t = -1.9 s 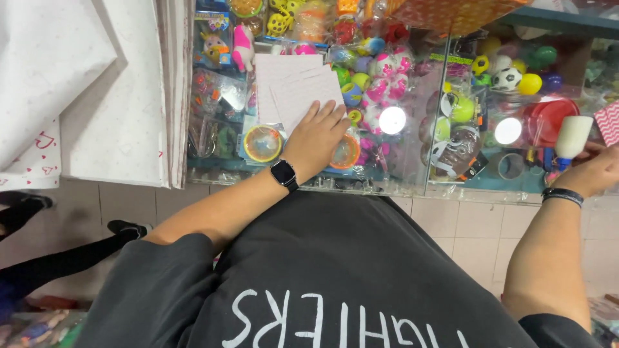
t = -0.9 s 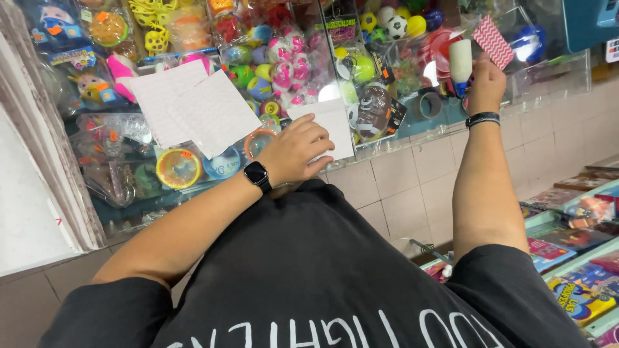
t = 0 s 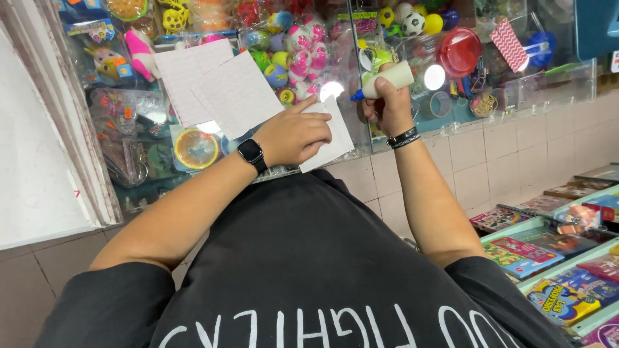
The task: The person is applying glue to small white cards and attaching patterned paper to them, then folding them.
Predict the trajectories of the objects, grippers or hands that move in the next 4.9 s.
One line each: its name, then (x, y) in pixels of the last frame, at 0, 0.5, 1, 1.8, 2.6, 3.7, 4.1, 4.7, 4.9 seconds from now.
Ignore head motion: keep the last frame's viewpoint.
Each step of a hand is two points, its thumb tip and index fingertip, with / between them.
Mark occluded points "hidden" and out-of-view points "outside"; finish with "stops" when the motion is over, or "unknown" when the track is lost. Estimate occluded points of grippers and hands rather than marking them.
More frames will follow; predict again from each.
white glue bottle with blue cap: (386, 81) (367, 74) (359, 80) (360, 96) (372, 125) (402, 95) (394, 76) (379, 54) (380, 57)
white paper with pink chevron reverse: (325, 133) (319, 135) (319, 137) (322, 137) (324, 136) (337, 120) (331, 102) stops
left hand: (322, 141)/(326, 141) (320, 143)/(329, 136) (318, 141)/(327, 134) (317, 141)/(325, 133) (319, 140)/(327, 133) (338, 153)/(349, 122) (352, 127)/(345, 91) (354, 128)/(342, 80) (355, 128)/(344, 80)
right hand: (380, 77)/(378, 77) (343, 79)/(354, 70) (337, 87)/(345, 79) (340, 103)/(347, 105) (350, 132)/(356, 132) (400, 91)/(386, 95) (388, 70)/(381, 78) (360, 56)/(366, 64) (361, 59)/(367, 68)

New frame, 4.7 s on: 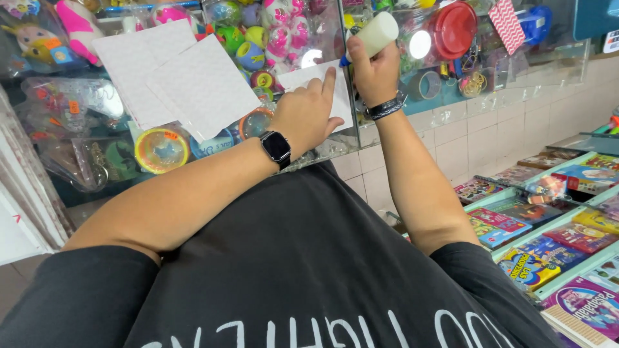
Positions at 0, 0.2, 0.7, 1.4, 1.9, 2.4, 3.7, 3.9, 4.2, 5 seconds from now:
white glue bottle with blue cap: (372, 38) (373, 41) (375, 61) (380, 97) (394, 68) (391, 54) (406, 60) stops
white paper with pink chevron reverse: (317, 96) (317, 96) (315, 97) (315, 97) (316, 118) (307, 117) (310, 109) (308, 109) (307, 114) (303, 115)
left hand: (343, 121)/(331, 68) (344, 121)/(332, 68) (344, 120)/(332, 68) (342, 120)/(329, 70) (314, 184)/(325, 144) (307, 131)/(307, 126) (308, 127)/(309, 120) (308, 127)/(309, 119) (306, 131)/(305, 123) (305, 150)/(319, 136)
right hand: (351, 41)/(358, 49) (353, 45)/(359, 54) (356, 67)/(360, 73) (363, 104)/(362, 117) (391, 62)/(384, 82) (397, 73)/(405, 69) (313, 158)/(312, 135) (313, 158)/(313, 134) (325, 143)/(322, 130) (361, 140)/(351, 133)

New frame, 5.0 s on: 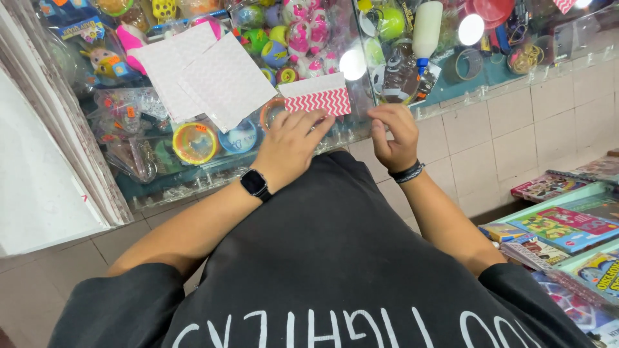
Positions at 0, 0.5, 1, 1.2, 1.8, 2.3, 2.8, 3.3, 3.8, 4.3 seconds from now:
white paper with pink chevron reverse: (315, 98) (313, 87) (329, 109) (328, 110) (328, 123) (313, 108) (316, 111) (326, 123) (318, 118) (314, 115)
left hand: (319, 133)/(333, 119) (346, 142)/(339, 97) (339, 148)/(329, 143) (335, 145)/(334, 129) (325, 152)/(328, 136) (312, 137)/(319, 116) (306, 137)/(320, 122) (317, 147)/(324, 132) (319, 144)/(320, 124) (315, 137)/(316, 116)
right hand: (377, 120)/(367, 113) (354, 162)/(352, 157) (344, 156)/(343, 146) (340, 156)/(341, 143) (350, 155)/(351, 154) (345, 118)/(337, 112) (368, 118)/(359, 127) (341, 152)/(339, 153) (332, 133)/(331, 121) (326, 129)/(324, 116)

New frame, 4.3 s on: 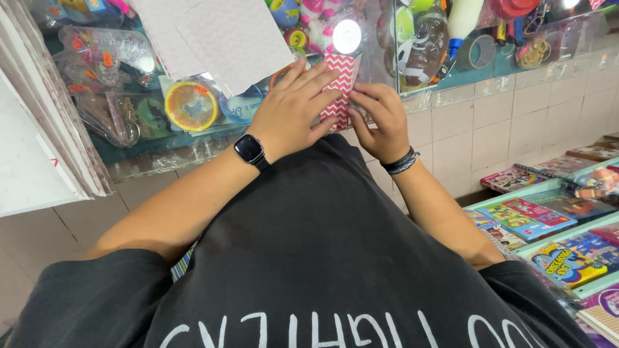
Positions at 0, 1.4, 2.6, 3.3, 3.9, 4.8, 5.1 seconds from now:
left hand: (335, 116)/(340, 92) (333, 111)/(341, 96) (339, 115)/(343, 90) (343, 122)/(344, 89) (343, 123)/(340, 83) (344, 121)/(343, 63) (345, 120)/(343, 65)
right hand: (351, 108)/(351, 93) (353, 109)/(355, 74) (340, 110)/(341, 77) (345, 117)/(342, 85) (348, 126)/(340, 115) (358, 99)/(345, 79) (360, 80)/(347, 58)

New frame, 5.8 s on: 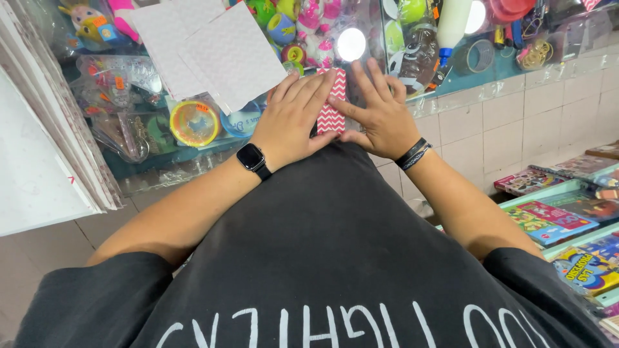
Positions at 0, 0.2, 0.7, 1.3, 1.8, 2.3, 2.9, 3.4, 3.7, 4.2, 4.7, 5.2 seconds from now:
white paper with pink chevron reverse: (332, 102) (331, 104) (331, 103) (333, 104) (336, 110) (393, 93) (571, 8) outside outside outside outside outside
left hand: (338, 131)/(334, 74) (341, 132)/(338, 77) (340, 135)/(332, 70) (341, 131)/(339, 86) (327, 134)/(346, 112) (345, 150)/(352, 112) (351, 144)/(346, 112) (607, 86)/outside (617, 2)/outside (603, 5)/outside (568, 21)/outside (565, 22)/outside
right hand: (341, 142)/(327, 98) (334, 119)/(329, 71) (338, 148)/(329, 94) (351, 164)/(342, 153) (355, 131)/(347, 144) (404, 124)/(404, 124) (597, 36)/(583, 49) outside outside outside (595, 11)/outside (593, 5)/outside

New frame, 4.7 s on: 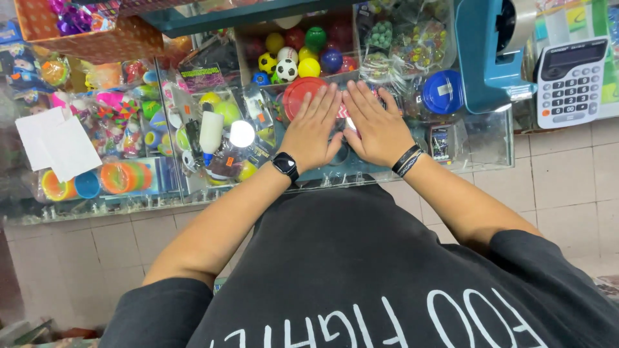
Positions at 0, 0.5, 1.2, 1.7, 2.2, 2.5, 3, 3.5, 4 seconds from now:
white glue bottle with blue cap: (211, 133) (211, 133) (211, 133) (211, 133) (211, 133) (211, 133) (242, 155) (223, 133) (208, 144)
white paper square: (70, 149) (70, 149) (70, 149) (70, 149) (70, 149) (70, 149) (124, 138) (159, 169) (179, 163)
left hand: (342, 134)/(341, 94) (338, 135)/(341, 92) (338, 134)/(335, 92) (333, 146)/(309, 103) (285, 184)/(285, 152) (212, 177)/(221, 168) (139, 190)/(125, 159) (152, 201)/(155, 196) (158, 181)/(163, 182)
right hand: (344, 130)/(343, 93) (342, 125)/(349, 86) (340, 127)/(359, 86) (341, 133)/(368, 87) (338, 135)/(362, 103) (296, 173)/(299, 166) (256, 141)/(276, 132) (230, 130)/(245, 120) (219, 138)/(226, 131)

